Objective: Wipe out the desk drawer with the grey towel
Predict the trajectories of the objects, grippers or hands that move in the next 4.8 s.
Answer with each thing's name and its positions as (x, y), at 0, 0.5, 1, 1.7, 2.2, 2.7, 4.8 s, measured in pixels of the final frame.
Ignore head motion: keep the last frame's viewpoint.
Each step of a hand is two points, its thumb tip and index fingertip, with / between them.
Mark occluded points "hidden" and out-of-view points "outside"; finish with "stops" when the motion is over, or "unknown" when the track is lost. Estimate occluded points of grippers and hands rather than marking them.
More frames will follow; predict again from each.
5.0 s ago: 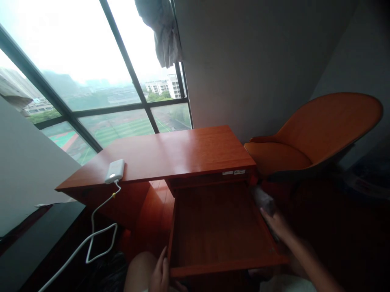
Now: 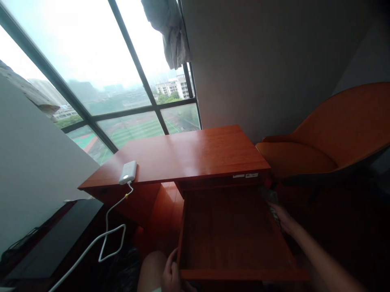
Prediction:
grey patterned towel: (271, 203) (298, 252) (291, 240) (275, 221) (215, 236) (197, 237) (220, 242)
red-brown wooden desk drawer: hidden (231, 231) (229, 220) (226, 215) (227, 215) stops
right hand: (265, 201)/(261, 199) (296, 250)/(294, 260) (288, 235)/(282, 234) (280, 233)/(276, 219) (198, 256)/(197, 231) (182, 250)/(177, 235) (210, 258)/(200, 243)

